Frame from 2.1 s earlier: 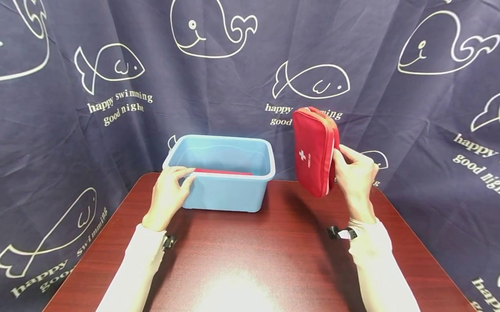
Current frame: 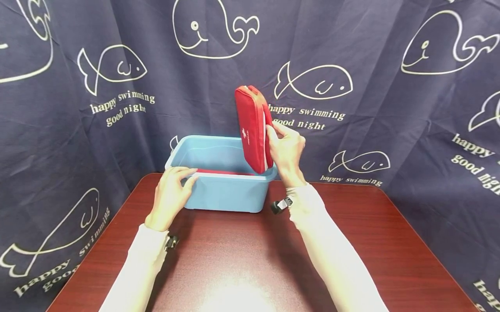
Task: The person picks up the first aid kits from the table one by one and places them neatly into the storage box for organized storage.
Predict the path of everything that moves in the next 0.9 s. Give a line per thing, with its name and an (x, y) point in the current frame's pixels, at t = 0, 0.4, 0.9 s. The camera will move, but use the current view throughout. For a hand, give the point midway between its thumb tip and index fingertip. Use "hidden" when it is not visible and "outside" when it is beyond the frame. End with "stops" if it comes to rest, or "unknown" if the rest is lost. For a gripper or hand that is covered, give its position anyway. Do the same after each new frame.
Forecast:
red first aid kit: (254, 129) (246, 140) (238, 156)
right hand: (273, 123) (262, 130) (255, 137)

